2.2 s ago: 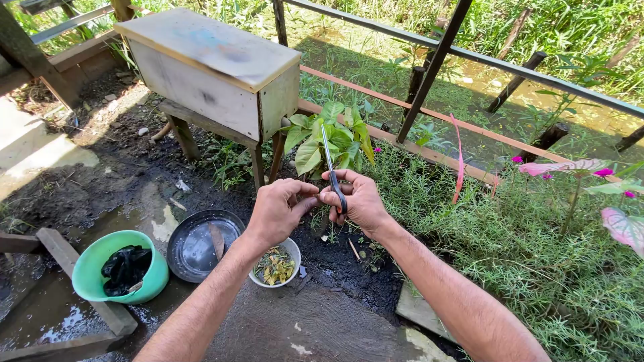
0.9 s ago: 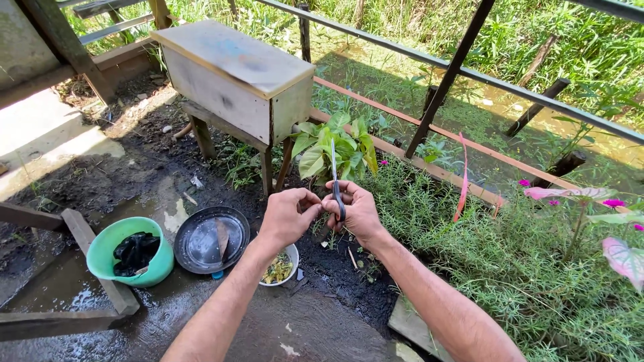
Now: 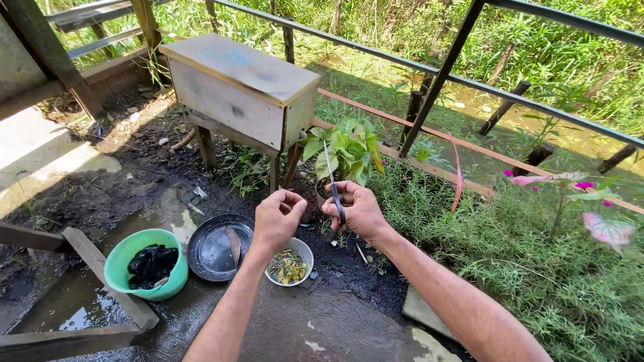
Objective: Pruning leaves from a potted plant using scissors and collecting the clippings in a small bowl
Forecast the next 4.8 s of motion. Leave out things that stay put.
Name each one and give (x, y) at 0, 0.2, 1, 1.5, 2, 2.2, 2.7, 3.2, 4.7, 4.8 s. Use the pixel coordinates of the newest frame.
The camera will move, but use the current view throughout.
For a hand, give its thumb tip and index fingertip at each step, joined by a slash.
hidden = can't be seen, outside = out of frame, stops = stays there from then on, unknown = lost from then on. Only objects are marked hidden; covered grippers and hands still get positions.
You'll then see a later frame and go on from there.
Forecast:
black-handled scissors: (334, 188) (323, 199) (309, 270) (304, 270) (301, 277) (300, 277) (300, 279) (300, 280) (304, 278) (306, 276)
left hand: (303, 203)/(300, 203) (286, 205)/(284, 205) (272, 247)/(271, 249) (282, 250)/(280, 250) (283, 251)/(281, 252) (282, 253)/(280, 254) (281, 257)/(279, 257) (280, 258)/(278, 258) (276, 264)/(276, 252) (278, 262)/(276, 252)
right hand: (325, 206)/(327, 190) (315, 215)/(318, 198) (299, 286)/(302, 267) (296, 287)/(300, 268) (294, 291)/(296, 274) (293, 290)/(294, 274) (293, 292)/(294, 277) (292, 294)/(295, 279) (296, 291)/(302, 274) (297, 288)/(305, 271)

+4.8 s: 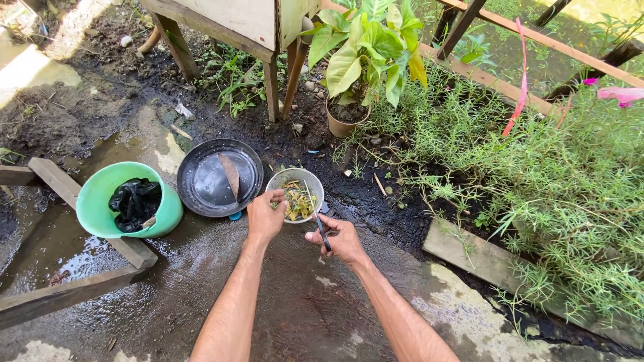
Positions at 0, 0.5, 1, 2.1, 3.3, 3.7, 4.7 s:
black-handled scissors: (318, 220) (317, 211) (309, 198) (347, 177) (378, 137) (392, 125) (378, 127)
left hand: (284, 203)/(281, 192) (305, 188)/(303, 191) (306, 179)/(305, 175) (344, 153)/(344, 152) (358, 115)/(353, 116) (356, 111)/(348, 97) (358, 108)/(355, 82)
right hand: (308, 237)/(316, 213) (307, 234)/(312, 206) (297, 232)/(300, 194) (344, 210)/(346, 169) (368, 151)/(370, 138) (382, 131)/(386, 117) (365, 136)/(369, 120)

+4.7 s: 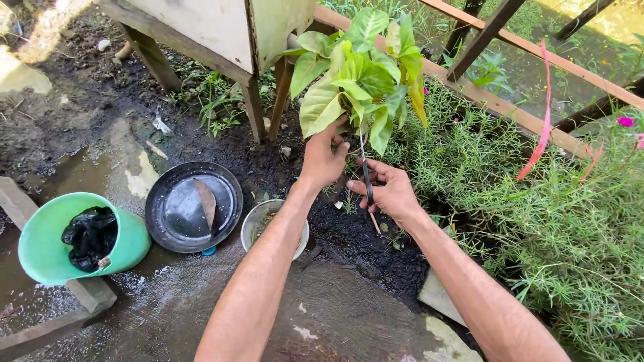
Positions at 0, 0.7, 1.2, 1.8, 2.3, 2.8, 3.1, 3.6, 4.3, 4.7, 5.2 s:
black-handled scissors: (365, 173) (359, 171) (398, 150) (413, 152) (403, 152) (368, 159) (368, 156) (367, 154) (365, 149) (369, 172) (394, 140)
left hand: (346, 147)/(343, 117) (341, 119)/(330, 109) (331, 122)/(337, 95) (332, 159)/(343, 143) (326, 134)/(318, 98) (327, 129)/(321, 101) (326, 127)/(318, 117) (335, 119)/(325, 114) (327, 123)/(329, 109) (322, 126)/(313, 123) (316, 98)/(312, 85)
right hand: (349, 186)/(358, 161) (347, 198)/(356, 164) (381, 159)/(389, 135) (396, 159)/(400, 136) (387, 159)/(389, 138) (364, 184)/(362, 159) (362, 180)/(362, 157) (359, 172)/(360, 151) (358, 171)/(359, 148) (363, 200)/(360, 173) (371, 180)/(374, 129)

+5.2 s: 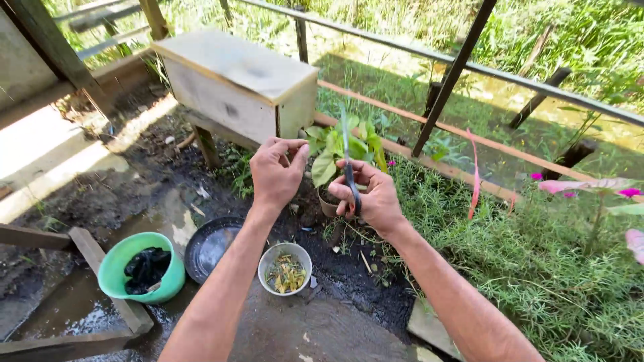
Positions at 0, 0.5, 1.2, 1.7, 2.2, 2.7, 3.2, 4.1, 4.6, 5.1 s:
black-handled scissors: (348, 169) (367, 134) (382, 143) (381, 145) (383, 150) (375, 187) (319, 250) (300, 284) stops
left hand: (305, 148)/(304, 142) (330, 156)/(327, 144) (339, 173)/(336, 164) (345, 161)/(346, 167) (339, 166)/(343, 168) (305, 177)/(307, 172) (278, 229)/(279, 233) (280, 259)/(280, 259) stops
right hand: (335, 189)/(339, 165) (344, 157)/(353, 131) (363, 160)/(368, 140) (364, 166)/(369, 142) (361, 172)/(384, 128) (355, 212)/(365, 167) (309, 276)/(311, 244) (288, 302)/(294, 283) stops

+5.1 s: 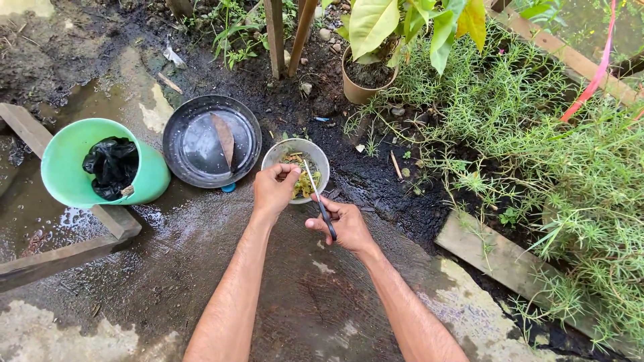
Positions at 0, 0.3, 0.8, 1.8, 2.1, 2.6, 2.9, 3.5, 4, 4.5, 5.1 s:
black-handled scissors: (320, 202) (322, 203) (329, 210) (362, 207) (364, 211) (355, 212) (353, 209) (354, 206) (359, 212) (356, 216) (348, 214)
small white bowl of clippings: (296, 171) (296, 171) (296, 170) (330, 174) stops
left hand: (297, 170)/(297, 169) (293, 172)/(293, 170) (277, 182)/(274, 181) (348, 163)/(343, 163) (343, 167)/(340, 167) (338, 176)/(334, 174) (335, 175)/(333, 174) (331, 175)/(329, 173) (337, 177)/(335, 173) (329, 174)/(326, 172) (329, 180)/(329, 177)
right hand: (307, 224)/(313, 197) (310, 221)/(315, 197) (317, 225)/(322, 202) (350, 228)/(350, 198) (351, 233)/(352, 200) (343, 238)/(345, 205) (342, 231)/(344, 202) (343, 226)/(347, 202) (345, 230)/(349, 203) (343, 241)/(346, 207) (335, 239)/(339, 209)

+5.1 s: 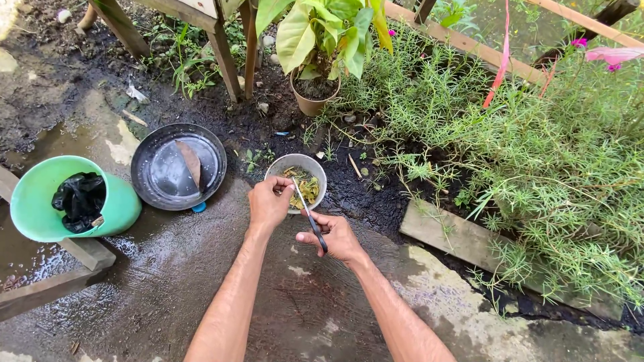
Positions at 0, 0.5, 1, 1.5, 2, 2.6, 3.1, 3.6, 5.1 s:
black-handled scissors: (309, 215) (313, 217) (311, 220) (320, 214) (326, 203) (327, 193) (324, 193) (337, 179) (356, 103)
left hand: (290, 187)/(289, 185) (287, 186)/(286, 182) (289, 191)/(284, 186) (285, 185)/(283, 181) (322, 184)/(322, 179) (320, 174)/(324, 170) (319, 165)/(325, 158) (307, 149)/(324, 155) (317, 84)/(312, 61)
right hand: (298, 239)/(301, 213) (302, 233)/(304, 212) (298, 240)/(301, 214) (306, 230)/(313, 209) (310, 231)/(314, 195) (318, 236)/(341, 223) (323, 231)/(319, 194) (334, 219)/(329, 179) (342, 116)/(346, 101)

